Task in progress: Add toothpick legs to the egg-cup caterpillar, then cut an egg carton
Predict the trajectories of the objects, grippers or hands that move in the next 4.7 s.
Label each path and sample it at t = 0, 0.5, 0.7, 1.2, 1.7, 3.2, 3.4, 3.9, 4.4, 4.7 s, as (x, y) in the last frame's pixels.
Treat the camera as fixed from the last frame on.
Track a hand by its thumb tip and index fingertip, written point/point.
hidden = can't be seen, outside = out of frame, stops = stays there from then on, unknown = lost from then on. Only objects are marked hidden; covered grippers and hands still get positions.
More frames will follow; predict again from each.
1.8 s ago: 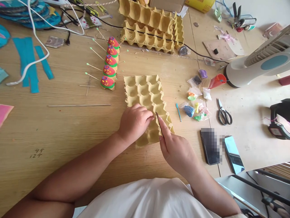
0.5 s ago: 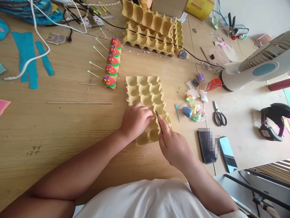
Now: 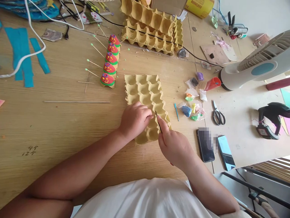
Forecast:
red-handled utility knife: (158, 119) (158, 119) (158, 121) (165, 125) (159, 120) (157, 117) (156, 115) (157, 118) stops
right hand: (161, 133)/(158, 116) (163, 139)/(161, 122) (163, 142)/(161, 124) (168, 141)/(164, 122) (163, 136)/(161, 118) (160, 133)/(158, 116) (160, 132)/(159, 116) (160, 132)/(158, 117) (160, 132)/(158, 116) (161, 135)/(160, 118)

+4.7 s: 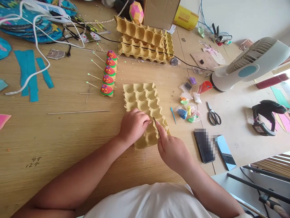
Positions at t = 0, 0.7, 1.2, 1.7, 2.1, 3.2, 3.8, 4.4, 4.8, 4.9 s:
red-handled utility knife: (155, 124) (161, 129) (156, 125) (157, 126) (155, 122) (157, 124) (157, 124) (156, 124) (155, 121) (153, 118)
right hand: (159, 138)/(157, 122) (165, 144)/(161, 127) (161, 140)/(158, 123) (161, 141)/(158, 124) (159, 138)/(156, 122) (162, 139)/(158, 121) (165, 137)/(160, 122) (162, 137)/(158, 121) (160, 135)/(157, 117) (160, 135)/(157, 117)

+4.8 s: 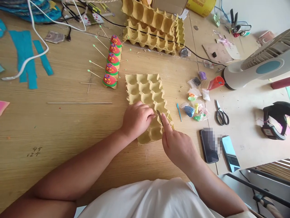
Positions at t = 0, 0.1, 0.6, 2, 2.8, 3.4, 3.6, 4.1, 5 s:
red-handled utility knife: (160, 117) (158, 113) (161, 119) (157, 111) (161, 121) (161, 118) stops
right hand: (164, 132)/(162, 113) (164, 132)/(163, 113) (164, 133)/(162, 114) (163, 130)/(161, 112) (168, 141)/(164, 120) (168, 137)/(163, 118) (168, 138)/(163, 118) (168, 138)/(162, 118) (166, 137)/(161, 119)

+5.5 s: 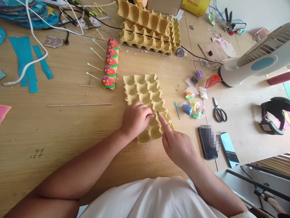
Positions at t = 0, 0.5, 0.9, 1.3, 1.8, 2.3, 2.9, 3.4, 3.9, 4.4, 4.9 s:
red-handled utility knife: (159, 115) (157, 113) (157, 114) (157, 114) (155, 110) (156, 112) (159, 117) (159, 117) (159, 118) (159, 117) (158, 116)
right hand: (166, 135)/(161, 116) (164, 134)/(160, 114) (163, 133)/(159, 114) (162, 132)/(159, 113) (160, 130)/(157, 112) (163, 129)/(158, 112) (169, 136)/(162, 117) (166, 138)/(161, 118) (166, 139)/(161, 119) (167, 139)/(161, 119) (166, 136)/(161, 117)

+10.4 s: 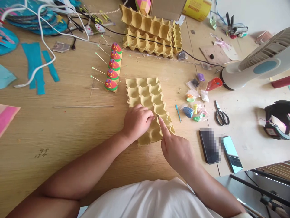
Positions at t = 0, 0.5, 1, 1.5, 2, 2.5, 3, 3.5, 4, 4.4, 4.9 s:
red-handled utility knife: (159, 117) (159, 117) (158, 115) (158, 116) (158, 116) (157, 114) (156, 112) (165, 121) (161, 122) (161, 121) (158, 116)
right hand: (165, 139)/(161, 119) (165, 138)/(161, 118) (164, 135)/(160, 116) (164, 135)/(160, 116) (164, 136)/(160, 117) (164, 134)/(160, 116) (163, 132)/(159, 114) (174, 136)/(165, 118) (170, 138)/(163, 120) (169, 138)/(163, 120) (166, 137)/(161, 118)

